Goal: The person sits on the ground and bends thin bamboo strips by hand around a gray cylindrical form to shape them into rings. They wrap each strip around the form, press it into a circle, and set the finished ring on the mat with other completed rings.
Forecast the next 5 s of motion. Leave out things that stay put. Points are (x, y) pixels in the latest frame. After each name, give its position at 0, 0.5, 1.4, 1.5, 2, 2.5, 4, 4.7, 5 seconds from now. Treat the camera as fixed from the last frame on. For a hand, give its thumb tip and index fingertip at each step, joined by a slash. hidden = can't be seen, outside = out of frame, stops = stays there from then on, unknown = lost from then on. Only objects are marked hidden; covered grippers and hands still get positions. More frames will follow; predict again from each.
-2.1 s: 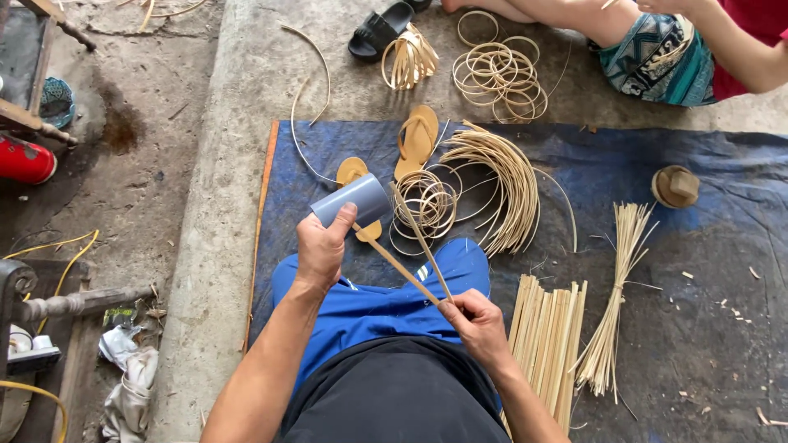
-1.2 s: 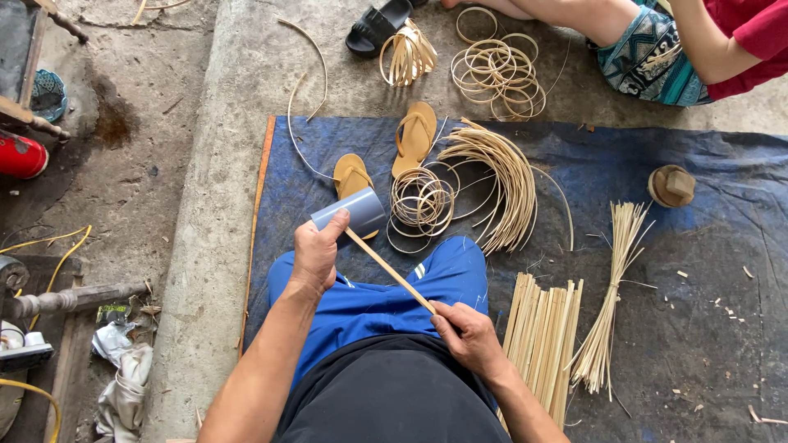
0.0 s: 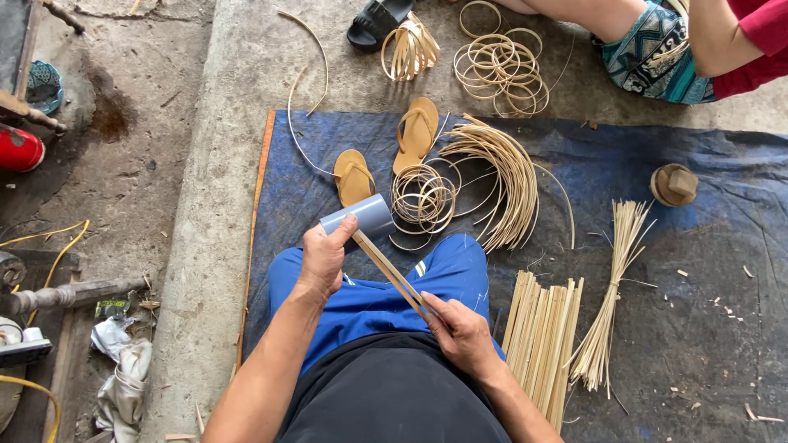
gray cylindrical pipe form: (357, 220) (353, 221) (350, 209) (351, 210) (347, 210) (347, 215) (452, 315) (464, 308) (448, 306)
pair of thin bamboo strips: (398, 279) (401, 282) (454, 262) (437, 257) (427, 274) (394, 272) (503, 251) (458, 310) (457, 298)
left hand: (351, 218)/(356, 213) (347, 218)/(353, 214) (341, 212)/(345, 210) (343, 213)/(346, 207) (345, 213)/(346, 208) (340, 216)/(343, 213) (439, 308)/(441, 308) (445, 310)/(453, 303) (436, 336)/(438, 328)
right hand: (426, 317)/(425, 292) (433, 311)/(426, 296) (507, 269)/(499, 267) (504, 271)/(494, 267) (445, 309)/(438, 311) (426, 315)/(427, 290) (472, 282)/(470, 274) (474, 303)/(472, 297) (462, 283)/(479, 291)

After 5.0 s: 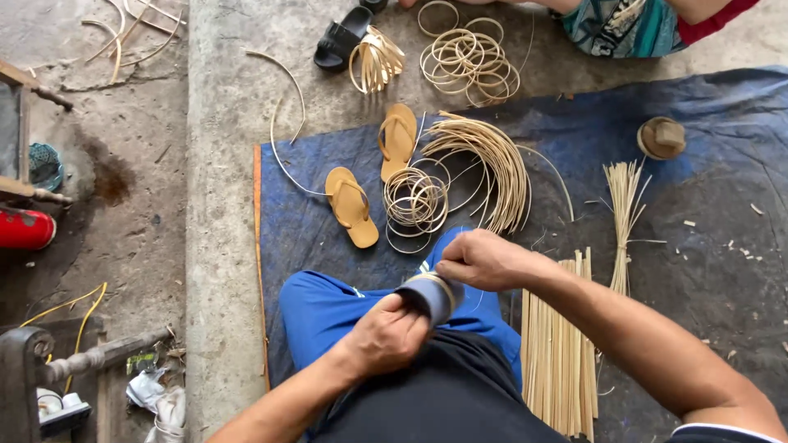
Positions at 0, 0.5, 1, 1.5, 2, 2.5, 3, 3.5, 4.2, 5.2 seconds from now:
gray cylindrical pipe form: (430, 297) (416, 257) (408, 265) (399, 305) (391, 308) (388, 307) (364, 280) (343, 216) (327, 219) (350, 231)
pair of thin bamboo strips: (438, 287) (422, 244) (398, 231) hidden hidden hidden hidden hidden hidden hidden
pair of thin bamboo strips: hidden hidden hidden hidden hidden hidden (544, 333) (443, 277) (425, 281) (382, 273)
left hand: (424, 328)/(424, 320) (414, 292)/(418, 275) (412, 294)/(406, 290) (415, 319)/(403, 307) (404, 320)/(402, 309) (395, 315)/(395, 304) (363, 283)/(368, 278) (338, 216)/(344, 211) (326, 217)/(329, 211) (331, 229)/(345, 224)
right hand: (441, 272)/(460, 276) (449, 237)/(409, 244) (444, 253)/(431, 263) (485, 195)/(492, 200) (516, 332)/(539, 326) (524, 334)/(532, 333) (537, 325)/(540, 331) (448, 288)/(450, 294) (439, 286)/(437, 269) (411, 307)/(403, 284)

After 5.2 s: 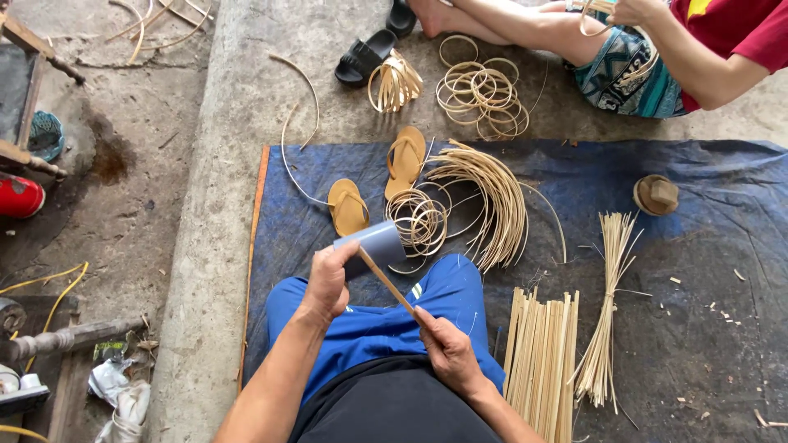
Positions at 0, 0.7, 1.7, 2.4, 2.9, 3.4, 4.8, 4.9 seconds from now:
gray cylindrical pipe form: (371, 249) (416, 269) (457, 363) (447, 319) (429, 295) (407, 324) (390, 327) (388, 328)
pair of thin bamboo strips: (396, 294) (414, 311) (462, 350) (451, 304) (421, 277) (390, 253) hidden hidden
left hand: (353, 243)/(366, 241) (383, 264)/(398, 279) (439, 368)/(442, 365) (431, 357)/(442, 337) (429, 331)/(434, 323) (426, 356)/(405, 336) (399, 335)/(390, 329) (397, 334)/(390, 326)
right hand: (420, 333)/(417, 308) (449, 322)/(441, 318) (452, 330)/(458, 321) (477, 298)/(433, 317) (459, 278)/(433, 290) (462, 274)/(469, 279) (514, 380)/(521, 384) (514, 379)/(522, 384)

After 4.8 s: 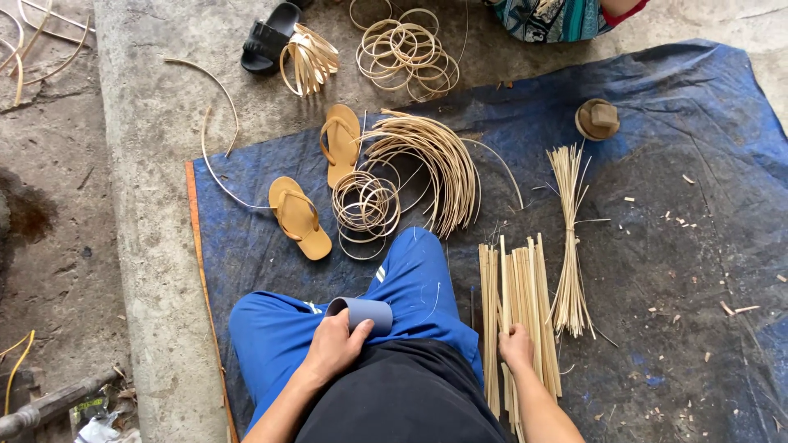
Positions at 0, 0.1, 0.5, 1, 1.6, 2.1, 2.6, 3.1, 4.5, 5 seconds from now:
gray cylindrical pipe form: (361, 316) (360, 318) (347, 300) (288, 226) (286, 236) (301, 239) (319, 245) (337, 247) (392, 296) (401, 269)
pair of thin bamboo strips: (506, 322) (506, 321) (520, 318) (406, 273) (357, 285) (350, 282) (349, 279) (364, 295) (399, 273) (399, 249)
left hand: (371, 323)/(362, 318) (369, 322)/(361, 315) (348, 302)/(348, 298) (275, 225)/(289, 220) (283, 240)/(286, 231) (293, 242)/(298, 234) (292, 246)/(307, 237) (313, 254)/(327, 245) (387, 330)/(388, 318) (399, 310)/(402, 294)
right hand: (501, 331)/(508, 332) (501, 330)/(509, 333) (519, 321)/(521, 327) (429, 301)/(433, 304) (394, 307)/(389, 289) (380, 310)/(373, 289) (382, 313)/(375, 289) (408, 307)/(396, 303) (425, 264)/(418, 275) (427, 239)/(395, 249)

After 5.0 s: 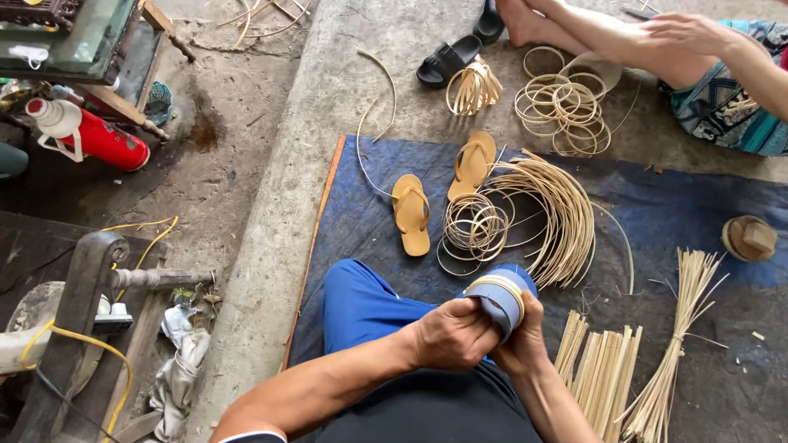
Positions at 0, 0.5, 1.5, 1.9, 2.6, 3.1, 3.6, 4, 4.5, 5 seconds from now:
gray cylindrical pipe form: (496, 305) (470, 296) (431, 328) (431, 331) (417, 304) (401, 284) (398, 278) (389, 261) (393, 235) (390, 234)
pair of thin bamboo strips: (501, 287) (466, 262) hidden hidden hidden hidden hidden hidden hidden hidden
pair of thin bamboo strips: hidden hidden hidden hidden hidden hidden hidden (563, 401) (460, 300) (449, 305)
left hand: (488, 341)/(497, 327) (461, 332)/(458, 331) (440, 346)/(423, 338) (440, 347)/(424, 339) (419, 305)/(416, 302) (399, 282)/(402, 280) (396, 274)/(398, 274) (383, 256)/(387, 254) (384, 230)/(391, 227) (389, 234)/(390, 230)
right hand: (527, 289)/(489, 286) (496, 294)/(473, 299) (548, 395)/(571, 405) (543, 407)/(553, 410) (567, 402)/(569, 408) (545, 416)/(553, 418) (545, 416)/(547, 417) (564, 403)/(564, 417) (479, 335)/(478, 328) (474, 327)/(476, 308)

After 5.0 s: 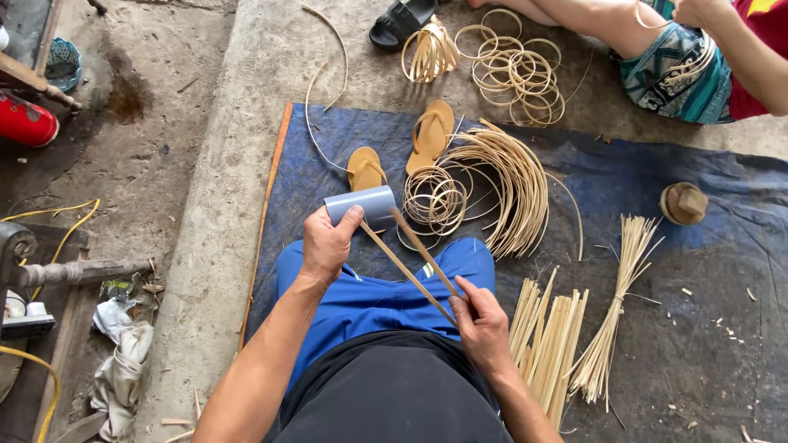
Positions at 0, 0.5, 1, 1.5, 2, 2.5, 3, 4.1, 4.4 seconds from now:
gray cylindrical pipe form: (361, 208) (372, 216) (387, 221) (389, 211) (411, 216) (472, 304) (451, 293) (450, 266) (446, 280)
pair of thin bamboo strips: (426, 279) (410, 271) (408, 267) (403, 268) (466, 225) (466, 302) (461, 276) (476, 295) (469, 308)
left hand: (359, 208)/(361, 203) (368, 213)/(372, 211) (364, 213)/(380, 209) (366, 207)/(382, 204) (420, 226)/(406, 224) (456, 305)/(464, 300) (441, 326)/(445, 316) (439, 299)/(449, 287) (442, 312)/(444, 298)
right hand: (452, 299)/(454, 280) (434, 302)/(435, 283) (428, 304)/(426, 282) (428, 309)/(423, 284) (501, 254)/(501, 256) (476, 292)/(478, 283) (482, 269)/(472, 278) (491, 251)/(448, 247) (492, 256)/(449, 258)

